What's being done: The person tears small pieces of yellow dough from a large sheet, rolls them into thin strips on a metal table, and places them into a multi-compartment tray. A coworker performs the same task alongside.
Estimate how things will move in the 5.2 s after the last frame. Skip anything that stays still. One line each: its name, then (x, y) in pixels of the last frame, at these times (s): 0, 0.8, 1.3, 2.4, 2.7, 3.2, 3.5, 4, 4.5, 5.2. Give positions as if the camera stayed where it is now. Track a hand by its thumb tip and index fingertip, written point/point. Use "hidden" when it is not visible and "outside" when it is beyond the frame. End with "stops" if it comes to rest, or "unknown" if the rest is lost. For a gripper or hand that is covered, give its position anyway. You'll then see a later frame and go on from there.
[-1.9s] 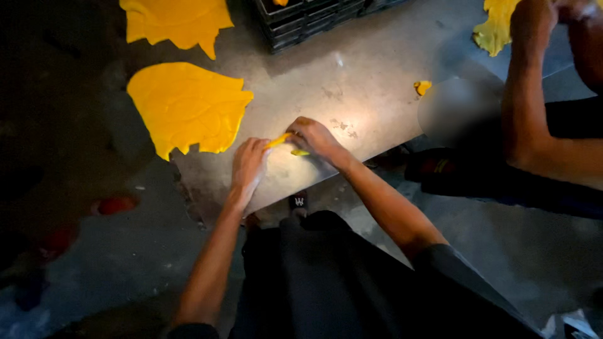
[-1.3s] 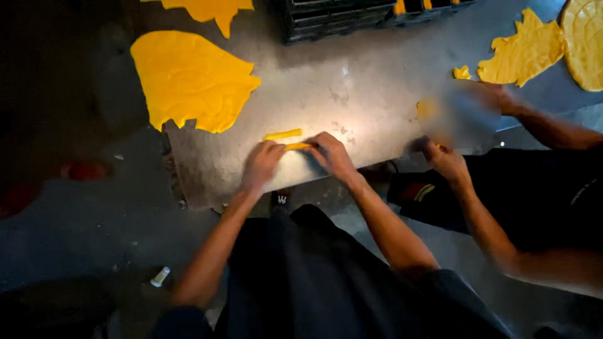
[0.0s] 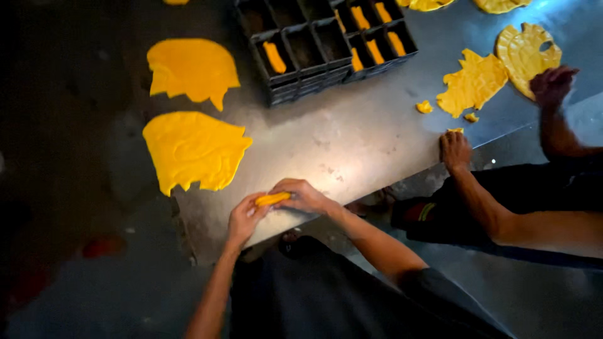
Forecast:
yellow dough strip: (272, 199) (292, 107) (306, 45) (302, 35) (307, 38) stops
yellow dough strip: (274, 57) (274, 57) (274, 57) (274, 57) (274, 57) (274, 57) (274, 57) (274, 57) (274, 57) (258, 176)
left hand: (264, 207)/(262, 194) (193, 231)/(193, 223) (171, 244)/(175, 239) (150, 285)/(153, 283) (157, 279)/(161, 275) (139, 279)/(145, 276) (138, 282)/(144, 278) (134, 284)/(140, 279) (120, 272)/(126, 271) (226, 215)/(223, 201)
right hand: (279, 206)/(273, 193) outside (310, 175)/(318, 157) (294, 18)/(289, 13) (277, 34)/(279, 32) (273, 54)/(272, 51) (255, 115)/(255, 112) (234, 158)/(237, 157) (268, 50)/(277, 49) (270, 173)/(265, 159)

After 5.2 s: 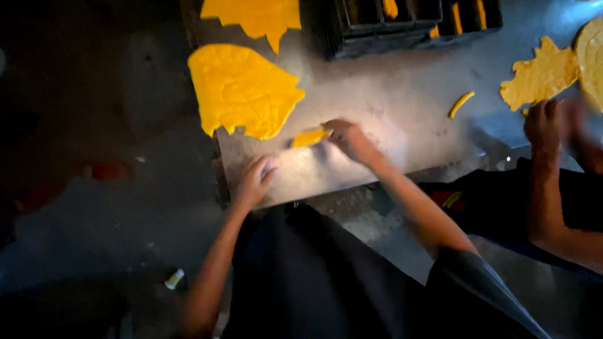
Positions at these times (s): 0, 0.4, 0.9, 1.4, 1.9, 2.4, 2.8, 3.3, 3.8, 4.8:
yellow dough strip: (390, 8) (390, 8) (390, 8) (390, 8) (390, 8) (390, 8) (390, 8) (390, 8) outside (313, 166)
yellow dough strip: (310, 137) (306, 164) (304, 171) (319, 169) (316, 166) (369, 71) outside (361, 8) stops
left hand: (275, 172)/(272, 158) (302, 177)/(302, 156) (287, 180)/(285, 170) (308, 176)/(306, 165) (286, 171)/(291, 164) (260, 171)/(260, 160) (205, 202)/(203, 198) (204, 203)/(204, 198) (202, 211)/(201, 206) (312, 179)/(309, 158)
right hand: (328, 137)/(326, 122) (312, 173)/(309, 151) (323, 175)/(321, 163) (327, 173)/(324, 163) (341, 166)/(337, 157) (358, 75)/(364, 60) (357, 4)/outside (357, 18)/(364, 12) outside (324, 176)/(322, 155)

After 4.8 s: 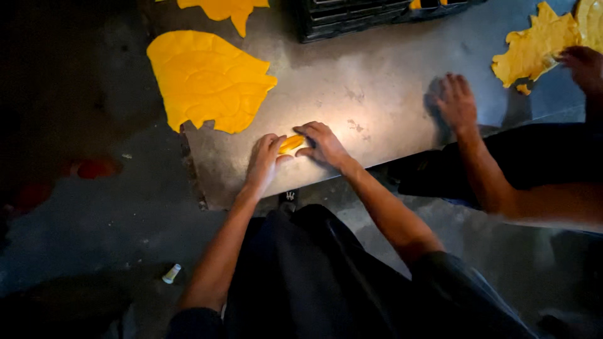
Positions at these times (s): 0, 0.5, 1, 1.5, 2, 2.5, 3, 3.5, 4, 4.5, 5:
yellow dough strip: (291, 144) (308, 145) (292, 143) (293, 131) (292, 133) (287, 130) outside outside outside outside outside
left hand: (289, 158)/(283, 135) (273, 159)/(277, 147) (267, 156)/(270, 142) (291, 146)/(289, 133) (278, 144)/(282, 132) (259, 147)/(262, 137) (207, 181)/(205, 170) (184, 217)/(180, 212) (191, 222)/(189, 219) (181, 222)/(180, 218) (183, 226)/(183, 222)
right hand: (300, 153)/(296, 131) (334, 146)/(334, 134) (318, 144)/(315, 133) (299, 139)/(296, 127) (307, 137)/(300, 126) (307, 130)/(303, 118) outside outside outside outside outside

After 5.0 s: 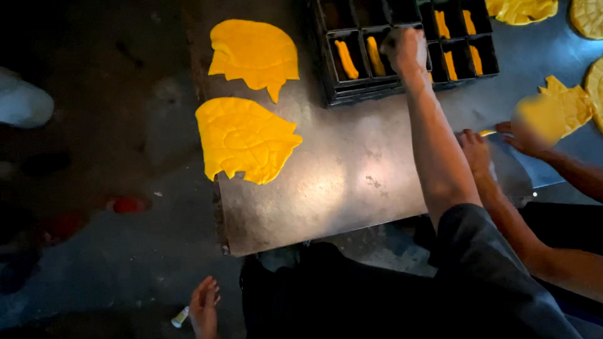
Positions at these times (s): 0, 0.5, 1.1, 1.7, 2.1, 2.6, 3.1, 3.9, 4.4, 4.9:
large yellow dough sheet: (246, 139) (246, 139) (246, 139) (254, 142) (267, 138) (265, 147) stops
small yellow dough piece: hidden hidden hidden hidden (247, 190) (342, 213) (324, 197) (334, 166) (323, 200) (352, 203)
left hand: (208, 281)/(207, 275) (205, 281)/(206, 275) (218, 205)/(222, 197) (223, 177)/(221, 178) (236, 169)/(231, 162) (290, 175)/(290, 166) (311, 183)/(321, 189) (331, 163)/(329, 167) (314, 176)/(318, 176) (324, 221)/(319, 212)
right hand: (387, 49)/(383, 44) (359, 122)/(358, 119) (328, 169)/(330, 164) (253, 193)/(246, 193) (248, 188)/(248, 180) (339, 212)/(340, 200) (330, 195)/(328, 195) (344, 144)/(338, 163) (333, 195)/(324, 190) (346, 227)/(357, 202)

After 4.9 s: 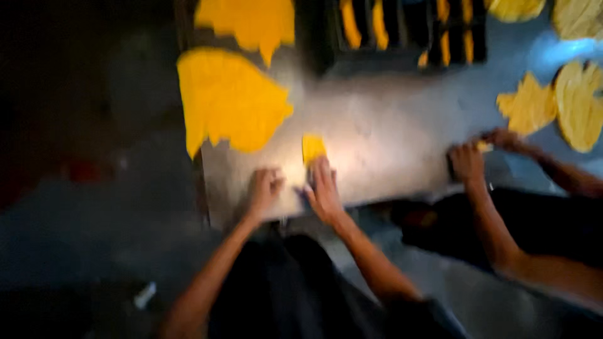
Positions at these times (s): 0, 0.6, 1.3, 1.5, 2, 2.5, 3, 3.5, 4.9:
small yellow dough piece: (314, 149) (320, 145) (304, 161) (304, 152) (304, 130) (312, 123) (316, 124) stops
left hand: (283, 168)/(279, 159) (309, 144)/(316, 136) (269, 182)/(273, 174) (208, 194)/(211, 189) (165, 184)/(171, 180) (184, 183)/(190, 179) (173, 172)/(176, 166) (163, 154)/(166, 150) (291, 155)/(288, 138)
right hand: (304, 175)/(319, 148) (336, 147)/(334, 142) (301, 154)/(319, 130) (300, 112)/(325, 97) (305, 102)/(329, 91) (305, 91)/(333, 79) (296, 83)/(300, 77) (220, 114)/(235, 118) (337, 155)/(335, 150)

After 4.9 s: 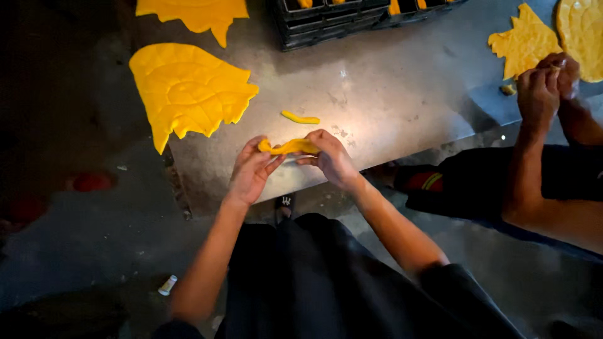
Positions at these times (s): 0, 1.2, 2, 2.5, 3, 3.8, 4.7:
small yellow dough piece: (289, 147) (301, 131) (265, 122) (245, 153) (260, 147) (266, 154) hidden
left hand: (266, 154)/(262, 137) (296, 131)/(296, 123) (260, 118)/(265, 124) (230, 136)/(238, 148) (236, 162)/(235, 158) (258, 156)/(258, 152) (151, 180)/(155, 173)
right hand: (310, 146)/(308, 141) (305, 133)/(308, 121) (271, 94)/(275, 118) (248, 149)/(246, 145) (260, 183)/(266, 155) (272, 156)/(271, 151) (237, 131)/(261, 111)

